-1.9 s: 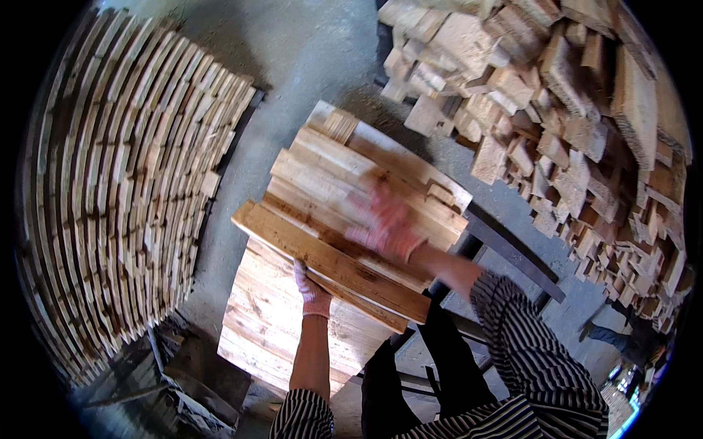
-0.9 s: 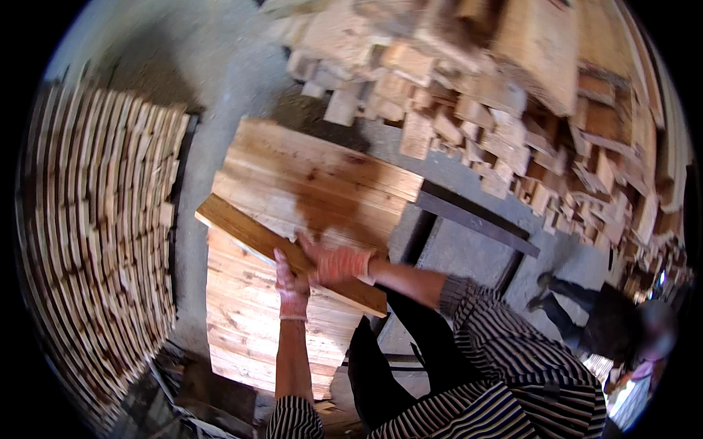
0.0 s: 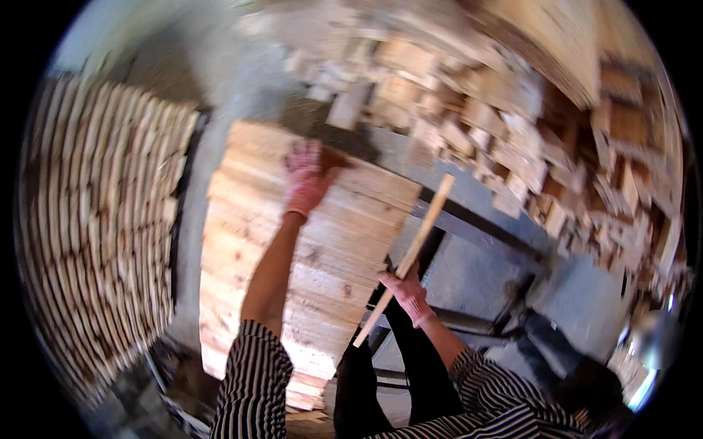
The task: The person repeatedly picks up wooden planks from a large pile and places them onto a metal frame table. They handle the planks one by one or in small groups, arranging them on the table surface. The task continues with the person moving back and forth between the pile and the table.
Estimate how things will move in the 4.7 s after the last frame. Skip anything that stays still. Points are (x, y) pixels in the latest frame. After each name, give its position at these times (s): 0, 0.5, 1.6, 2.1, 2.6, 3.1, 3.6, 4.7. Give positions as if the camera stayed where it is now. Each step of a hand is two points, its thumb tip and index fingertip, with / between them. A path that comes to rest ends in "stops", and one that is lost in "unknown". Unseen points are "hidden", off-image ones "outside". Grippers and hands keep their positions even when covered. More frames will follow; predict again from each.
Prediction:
golden wooden plank: (405, 261) (231, 353) (208, 340) stops
pale wooden plank: hidden hidden hidden hidden hidden hidden (465, 193) (314, 382)
dark brown wooden plank: hidden hidden hidden hidden hidden hidden (637, 305) (352, 279)
left hand: (337, 169)/(317, 140) (261, 352)/(271, 337) (318, 393)/(320, 383) (316, 372)/(318, 360) (309, 357)/(313, 344) (329, 338)/(358, 272) (607, 210)/(573, 198) (314, 397)/(289, 385)
right hand: (379, 275)/(402, 254) (283, 348)/(261, 324) (312, 369)/(302, 340) unknown

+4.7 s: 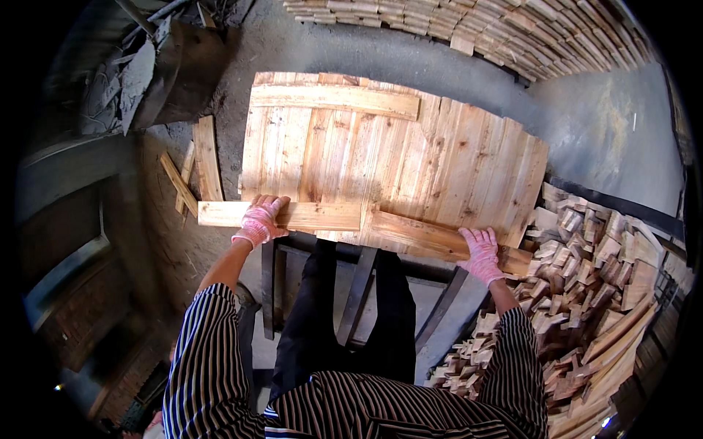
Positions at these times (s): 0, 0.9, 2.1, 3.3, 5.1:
pale wooden plank: (280, 215) (316, 214) (347, 213) stops
tan wooden plank: hidden hidden (626, 335) (481, 179) (494, 130)
light knotty wooden plank: hidden hidden (627, 357) (393, 185) (242, 131)
light tan wooden plank: hidden hidden (631, 362) (512, 211) (233, 118)
left hand: (287, 233)/(286, 198) (316, 226)/(322, 198) (553, 297)/(553, 268) (367, 210)/(346, 159) (264, 146)/(246, 138)
right hand: (458, 264)/(463, 228) (462, 246)/(462, 228) (587, 359)/(585, 331) (472, 239)/(505, 210) (269, 163)/(288, 138)

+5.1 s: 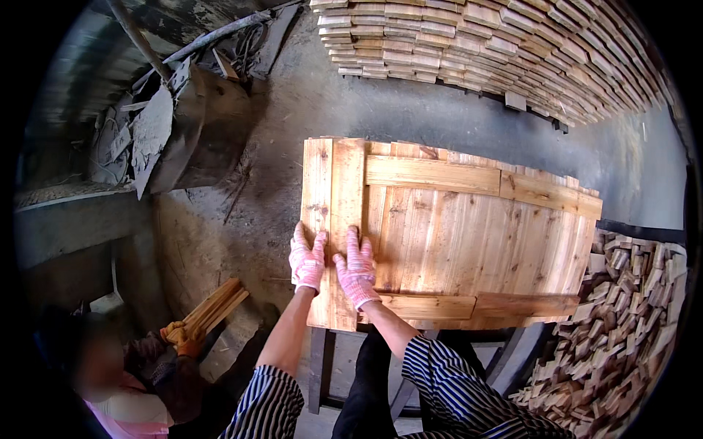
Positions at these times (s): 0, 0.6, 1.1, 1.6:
light knotty wooden plank: (315, 225) (298, 221) hidden hidden
light tan wooden plank: (347, 228) (331, 234) hidden hidden
left hand: (325, 234)/(298, 222) (306, 220)/(305, 222) (381, 201)/(378, 198) (479, 298)/(469, 274)
right hand: (334, 254)/(356, 224) (333, 253)/(329, 224) (529, 326)/(541, 313) unknown

